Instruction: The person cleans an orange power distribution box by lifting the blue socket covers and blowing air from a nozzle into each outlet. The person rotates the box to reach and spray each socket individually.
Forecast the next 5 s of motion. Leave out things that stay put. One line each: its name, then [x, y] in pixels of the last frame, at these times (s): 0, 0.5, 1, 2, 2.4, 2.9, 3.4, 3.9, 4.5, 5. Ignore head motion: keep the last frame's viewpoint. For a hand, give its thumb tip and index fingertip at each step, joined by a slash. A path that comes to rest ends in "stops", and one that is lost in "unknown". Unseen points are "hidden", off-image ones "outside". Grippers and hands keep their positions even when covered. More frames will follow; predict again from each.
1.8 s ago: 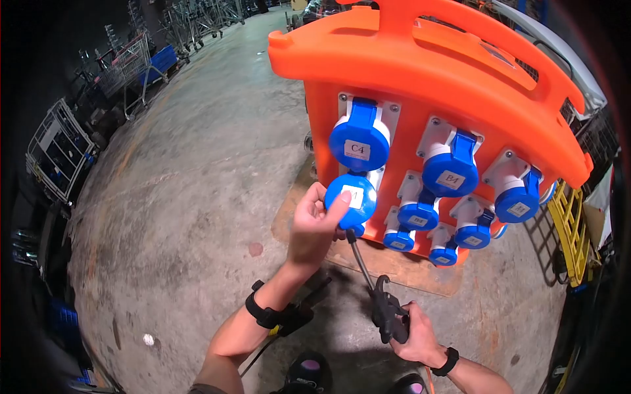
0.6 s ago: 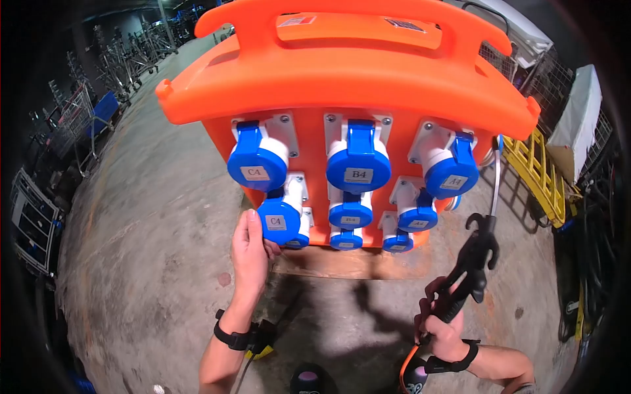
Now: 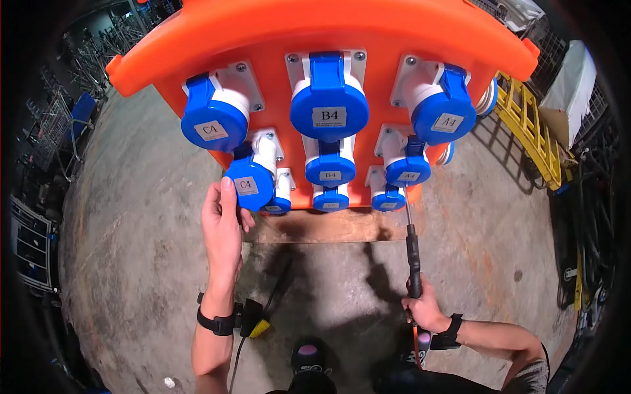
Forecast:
black air blow gun with orange hose: [414, 261] [348, 310] [317, 282] [335, 268] [330, 264] [318, 266] [314, 266] [314, 263] [348, 256] [345, 274]
blue socket cover labeled C4: [248, 184] [248, 184] [251, 184] [232, 171] [235, 170] [233, 171] [233, 172] [235, 173] [237, 177] [254, 176]
left hand: [224, 179]/[241, 183] [228, 182]/[237, 190] [246, 180]/[242, 185] [249, 198]/[212, 149] [250, 202]/[222, 167] [253, 203]/[223, 173] [256, 205]/[223, 174] [254, 208]/[225, 176] [262, 208]/[220, 175] [257, 201]/[227, 187]
right hand: [402, 301]/[410, 287] [365, 342]/[367, 314] [331, 334]/[330, 298] [359, 300]/[361, 268] [346, 304]/[350, 272] [339, 304]/[343, 272] [339, 300]/[342, 277] [337, 300]/[340, 274] [365, 293]/[369, 265] [365, 305]/[369, 284]

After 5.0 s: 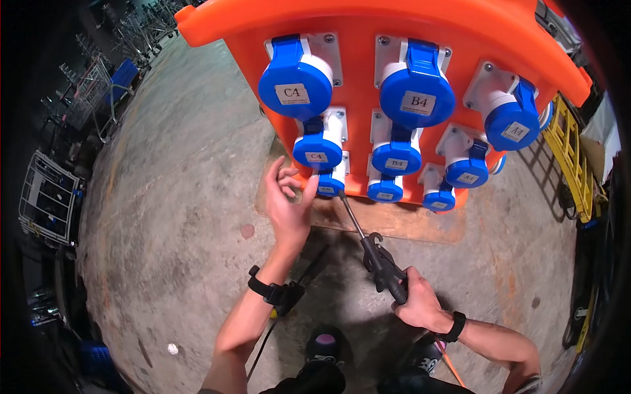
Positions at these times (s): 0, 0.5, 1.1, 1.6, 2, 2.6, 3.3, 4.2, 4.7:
black air blow gun with orange hose: [385, 268] [381, 279] [378, 272] [374, 264] [368, 262] [368, 264] [369, 261] [379, 244] [374, 281]
left hand: [313, 179]/[284, 160] [325, 194]/[329, 199] [298, 170]/[306, 191] [306, 176]/[314, 188] [295, 169]/[300, 193] [295, 170]/[303, 192] [294, 171]/[307, 191] [298, 185]/[312, 191] [308, 187]/[317, 198]
right hand: [398, 303]/[406, 282] [403, 309]/[407, 286] [404, 297]/[408, 273] [389, 297]/[396, 277] [382, 296]/[390, 273] [384, 298]/[392, 278] [387, 295]/[396, 275] [393, 281]/[399, 262] [391, 307]/[394, 289]

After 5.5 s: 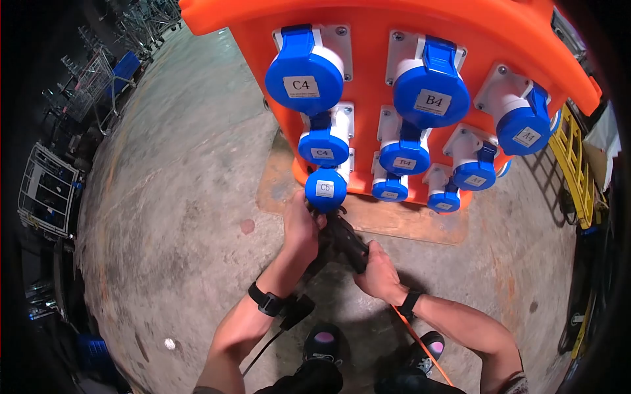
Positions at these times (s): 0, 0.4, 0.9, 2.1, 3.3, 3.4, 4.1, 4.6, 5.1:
black air blow gun with orange hose: [347, 241] [382, 264] [419, 273] [419, 279] [414, 271] stops
blue socket cover labeled C5: [325, 189] [327, 190] [337, 182] stops
left hand: [305, 188]/[317, 193] [308, 183]/[322, 193] [318, 189]/[335, 190] [377, 175]/[389, 211] [368, 173]/[369, 195] [368, 173]/[371, 195] [371, 175]/[373, 197] [370, 177]/[369, 205] [368, 181]/[370, 200]
right hand: [361, 273]/[370, 253] [397, 291]/[404, 271] [429, 300]/[437, 278] [431, 301]/[441, 274] [428, 301]/[436, 281] stops

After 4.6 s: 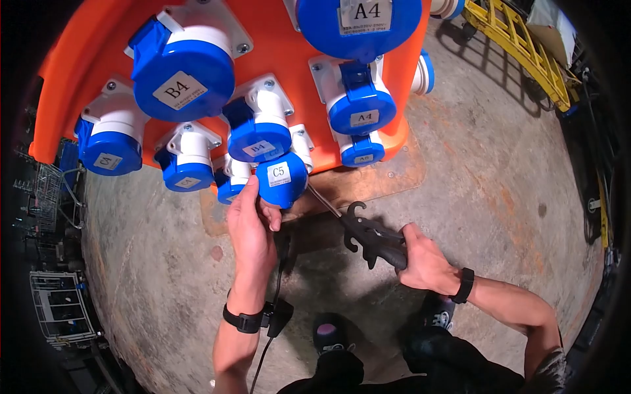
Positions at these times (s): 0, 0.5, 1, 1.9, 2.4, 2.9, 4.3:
black air blow gun with orange hose: [375, 239] [369, 241] [370, 241] [383, 237] [421, 248] [429, 232] [416, 233]
blue socket cover labeled C5: [281, 179] [283, 180] [286, 181] [294, 178] [293, 172] stops
left hand: [248, 176]/[260, 205] [250, 180]/[265, 196] [252, 182]/[272, 193] [290, 187]/[278, 189] [353, 227]/[332, 208] [369, 178]/[369, 160] [344, 149]/[362, 171]
right hand: [406, 263]/[406, 240] [400, 261]/[402, 240] [394, 256]/[399, 229] [408, 258]/[409, 234] [430, 271]/[436, 247] [437, 258]/[443, 231] [428, 264]/[434, 240]

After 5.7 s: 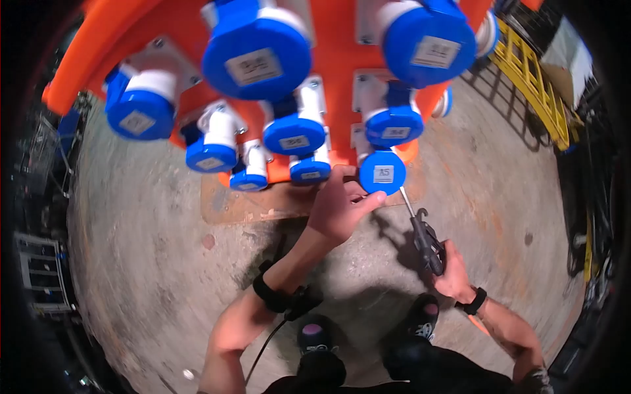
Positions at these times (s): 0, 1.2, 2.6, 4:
black air blow gun with orange hose: [428, 245] [406, 263] [437, 239] hidden
orange power distribution box: [281, 74] [289, 51] [283, 14] [253, 45]
wooden dolly board: [296, 198] [285, 199] [255, 222] [338, 243]
left hand: [380, 196]/[364, 179] [326, 176]/[328, 168] [318, 193]/[322, 176] [271, 197]/[271, 188]
right hand: [432, 269]/[441, 252] [412, 286]/[419, 263] [442, 259]/[459, 230] [409, 100]/[422, 93]

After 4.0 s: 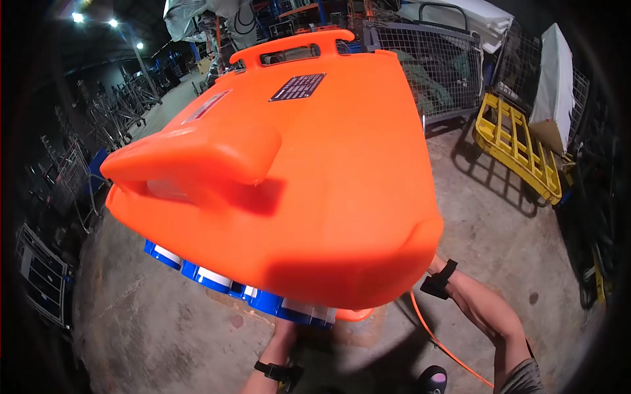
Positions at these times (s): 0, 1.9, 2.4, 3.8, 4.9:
black air blow gun with orange hose: hidden [414, 261] [397, 246] [364, 321] [344, 389]
orange power distribution box: [286, 182] [272, 203] [275, 210] [258, 189] [258, 189]
large blue socket cover labeled C2: [303, 303] [303, 303] [303, 303] [223, 262] [225, 266]
wooden dolly board: [345, 330] [313, 335] [327, 325] [313, 292] [313, 292]
left hand: [295, 295]/[294, 288] [241, 304]/[248, 303] [258, 315]/[249, 306] [229, 286]/[214, 274] [226, 276]/[219, 267]
right hand: [398, 224]/[409, 215] [387, 295]/[397, 263] [380, 284]/[381, 246] [373, 357]/[361, 339] outside/[352, 378]

